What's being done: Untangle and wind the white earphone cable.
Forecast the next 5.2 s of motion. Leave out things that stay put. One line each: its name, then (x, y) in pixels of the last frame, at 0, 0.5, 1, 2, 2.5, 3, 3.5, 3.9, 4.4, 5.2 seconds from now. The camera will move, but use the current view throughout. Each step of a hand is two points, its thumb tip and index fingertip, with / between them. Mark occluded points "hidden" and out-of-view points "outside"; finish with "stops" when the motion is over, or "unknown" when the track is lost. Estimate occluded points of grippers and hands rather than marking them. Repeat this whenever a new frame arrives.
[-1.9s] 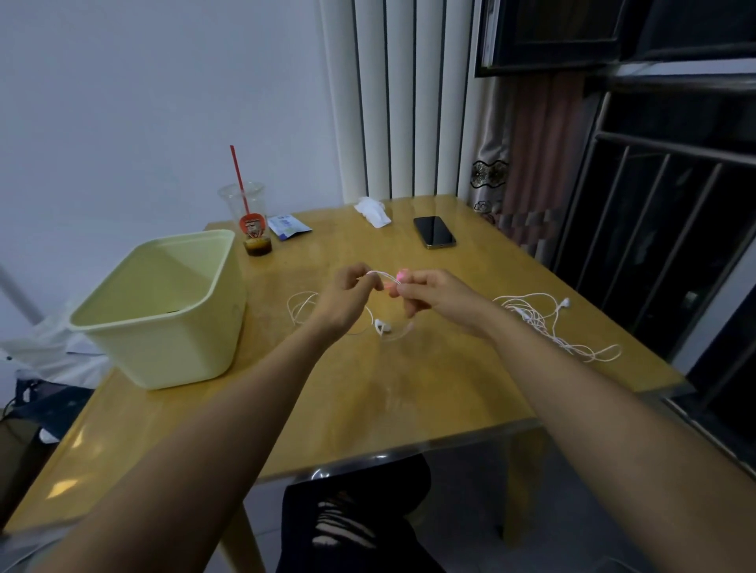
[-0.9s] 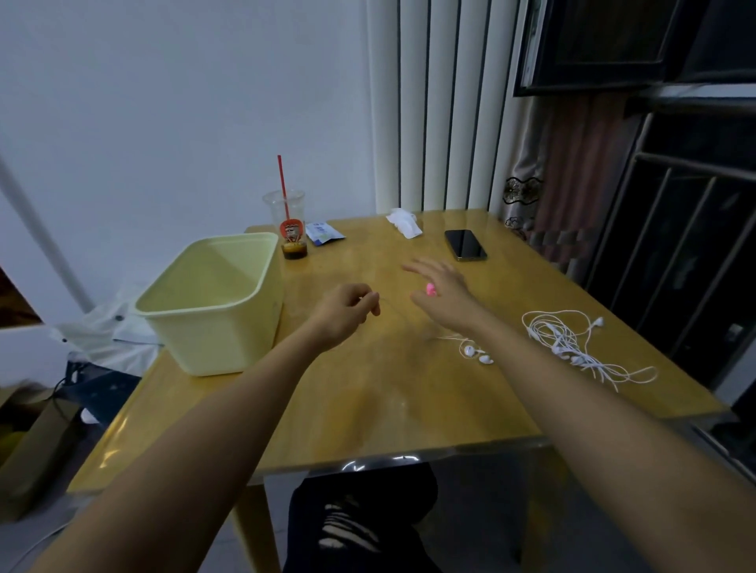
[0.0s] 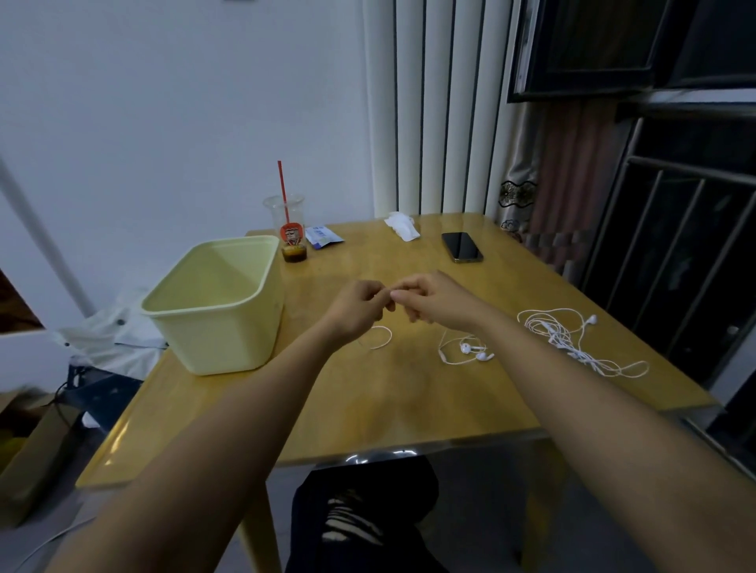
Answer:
white wired earphones: (439, 334) (448, 339) (444, 333) (381, 322) (443, 341) (442, 334) (444, 338) (437, 336) (404, 303) (404, 295)
left hand: (393, 288)/(393, 310) (396, 287)/(395, 312) (396, 288)/(394, 312) (371, 277)/(384, 284) (380, 277)/(395, 280) (385, 300)/(391, 315) (385, 281)/(391, 300) (380, 265)/(388, 276) (399, 286)/(401, 311) (381, 292)/(371, 314)
right hand: (390, 294)/(384, 300) (393, 279)/(381, 292) (413, 274)/(404, 264) (384, 322)/(379, 333) (400, 296)/(395, 308) (410, 275)/(405, 289) (403, 306)/(408, 322) (401, 293)/(400, 311) (408, 287)/(407, 303) (421, 291)/(423, 306)

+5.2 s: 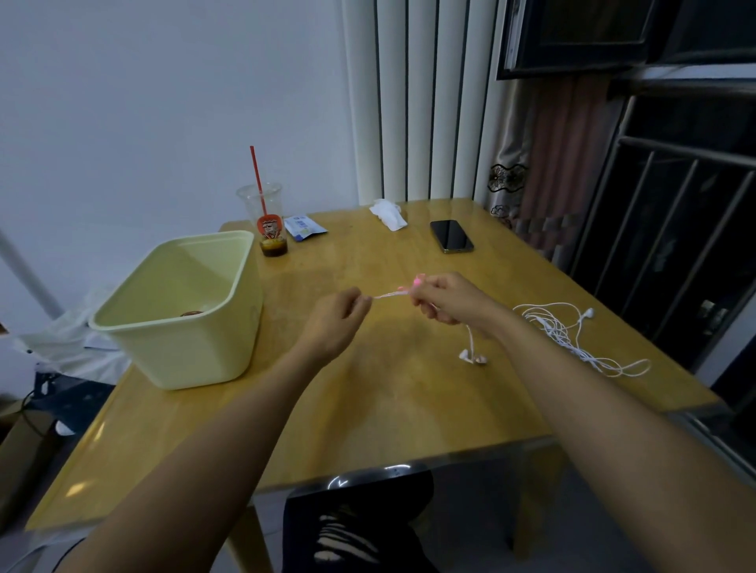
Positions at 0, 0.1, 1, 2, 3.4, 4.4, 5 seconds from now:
white wired earphones: (392, 295) (383, 301) (359, 286) (393, 311) (392, 299) (384, 330) (360, 291)
left hand: (367, 293)/(357, 317) (335, 280)/(332, 306) (346, 260)/(364, 266) (371, 274)/(376, 294) (370, 279)/(388, 299) (389, 303)/(387, 325) (342, 271)/(352, 286)
right hand: (410, 290)/(413, 308) (413, 316)/(417, 334) (395, 304)/(385, 325) (393, 296)/(377, 313) (400, 282)/(401, 298) (391, 310)/(396, 322) (413, 289)/(413, 283)

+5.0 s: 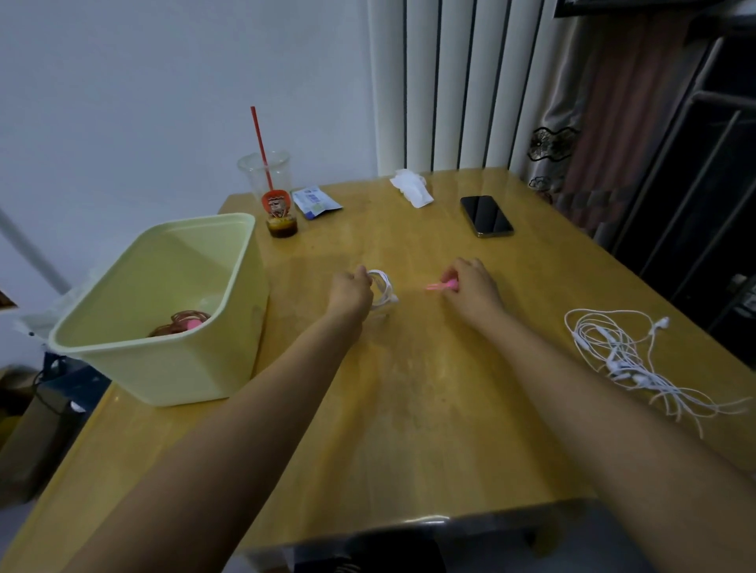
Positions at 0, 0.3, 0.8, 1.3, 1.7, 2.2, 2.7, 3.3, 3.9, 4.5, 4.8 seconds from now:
white wired earphones: (382, 289) (383, 297) (387, 298) (414, 311) (414, 308) (417, 316) (414, 316) (415, 321) (411, 310) (439, 318) (436, 318)
pink silicone cable tie: (451, 285) (438, 313) (443, 294) (439, 304) (436, 306) (437, 312) (416, 313) (428, 308) (421, 303) (446, 294) (439, 294)
pink silicone cable tie: (443, 286) (434, 308) (442, 281) (448, 286) (443, 287) (444, 293) (496, 281) (487, 289) (474, 299) (485, 327) (485, 327)
left hand: (360, 265)/(372, 283) (360, 270)/(377, 289) (381, 283)/(389, 289) (442, 289)/(419, 305) (432, 292)/(423, 314) (434, 299)/(423, 321) (419, 293)/(416, 313) (427, 293)/(419, 310) (423, 283)/(419, 307) (444, 280)/(435, 310) (430, 274)/(415, 299)
right hand: (443, 284)/(443, 277) (453, 294)/(441, 286) (439, 285)/(434, 285) (439, 295)/(431, 290) (437, 298)/(427, 290) (433, 302)/(426, 301) (481, 283)/(480, 302) (425, 305)/(424, 290) (426, 297)/(433, 298) (436, 285)/(440, 291) (434, 300)/(433, 317)

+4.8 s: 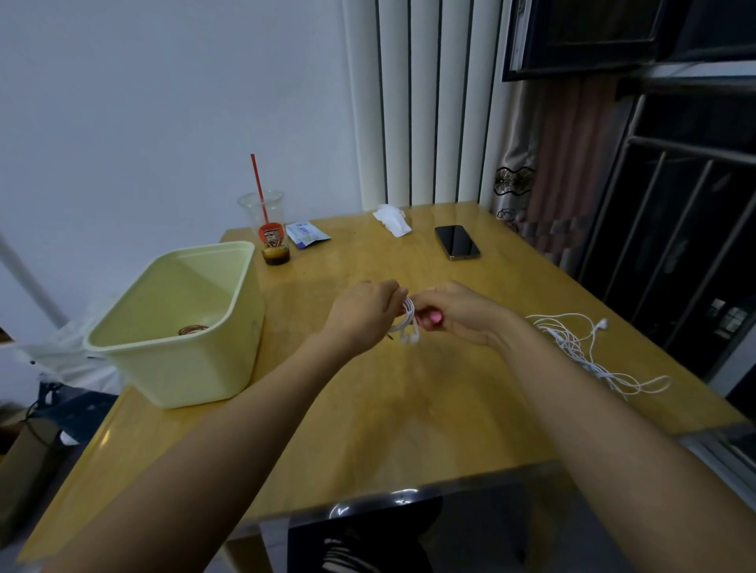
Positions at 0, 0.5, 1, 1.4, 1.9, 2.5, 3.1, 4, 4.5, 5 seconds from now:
white wired earphones: (408, 320) (404, 315) (407, 322) (395, 322) (393, 307) (401, 318) (397, 314) (398, 312) (399, 313) (402, 317)
pink silicone cable tie: (409, 301) (397, 300) (396, 287) (391, 298) (388, 286) (394, 290) (387, 280) (399, 286) (396, 284) (403, 287)
left hand: (401, 284)/(390, 306) (395, 279)/(399, 295) (408, 284)/(396, 297) (391, 281)/(380, 299) (379, 259)/(383, 279) (392, 268)/(392, 286) (394, 272)/(392, 286) (397, 281)/(401, 298) stops
right hand: (406, 306)/(405, 319) (403, 305)/(407, 316) (399, 304)/(397, 315) (415, 283)/(408, 274) (387, 284)/(390, 278) (385, 305)/(387, 304) (386, 297)/(382, 293) (402, 279)/(404, 274) (404, 280)/(398, 275) (405, 285)/(400, 278)

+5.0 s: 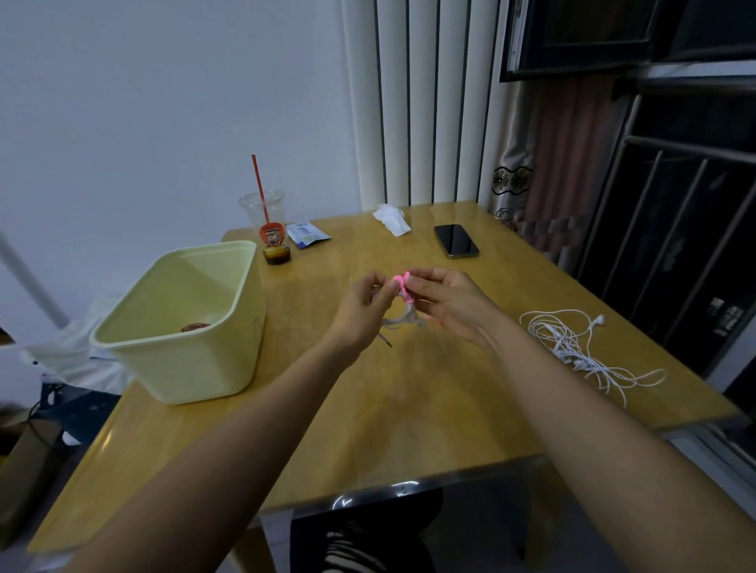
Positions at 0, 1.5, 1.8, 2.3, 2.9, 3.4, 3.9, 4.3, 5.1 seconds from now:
white wired earphones: (403, 313) (315, 282) hidden hidden hidden hidden hidden hidden hidden
white wired earphones: (575, 352) (575, 352) (575, 352) (575, 352) (575, 352) (565, 362) (460, 330) (452, 326) (430, 327)
white wired earphones: (584, 364) (584, 364) (584, 364) (584, 364) (584, 364) (567, 378) (489, 350) (498, 344) (477, 354)
pink silicone cable tie: (403, 284) (288, 256) hidden hidden hidden hidden hidden hidden hidden
left hand: (399, 274)/(398, 291) (303, 254)/(307, 258) (217, 256)/(208, 252) (370, 285)/(369, 287) (426, 303)/(430, 289) (455, 303)/(454, 304) (405, 269)/(419, 276) (356, 284)/(373, 289) (415, 320)/(408, 331)
right hand: (405, 282)/(400, 275) (360, 296)/(356, 293) (325, 323)/(317, 321) (423, 325)/(416, 327) (478, 329)/(472, 329) (513, 311)/(515, 318) (453, 327)/(452, 328) (470, 343)/(473, 345) (447, 354)/(443, 340)

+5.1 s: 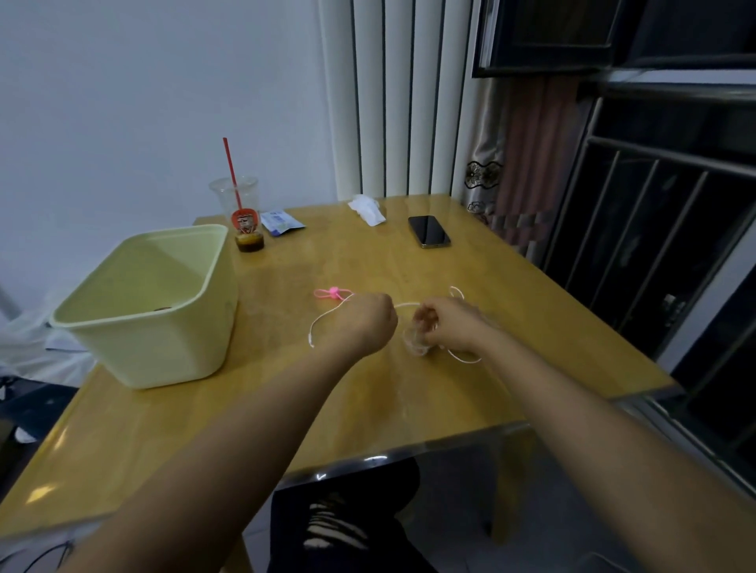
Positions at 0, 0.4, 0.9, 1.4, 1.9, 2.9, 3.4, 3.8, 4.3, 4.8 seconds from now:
white wired earphones: (402, 310) (421, 298) (394, 295) (414, 318) (398, 315) (411, 309) (385, 308) (352, 328) (307, 339) (357, 315)
white wired earphones: (446, 336) (452, 329) (443, 336) (438, 344) (435, 344) (442, 342) (477, 315) (510, 325) (510, 325) (484, 346)
left hand: (387, 304)/(381, 314) (382, 270)/(385, 278) (341, 265)/(348, 273) (389, 313)/(400, 281) (371, 296)/(375, 315) (402, 288)/(404, 307) (348, 257)/(359, 275) (300, 320)/(288, 325) (408, 309)/(400, 295) (299, 307)/(296, 309)
right hand: (418, 336)/(414, 323) (430, 316)/(436, 287) (408, 304)/(422, 316) (396, 309)/(408, 319) (418, 319)/(413, 307) (415, 308)/(411, 313) (498, 259)/(492, 268) (458, 281)/(471, 261) (405, 305)/(404, 316) (430, 302)/(427, 316)

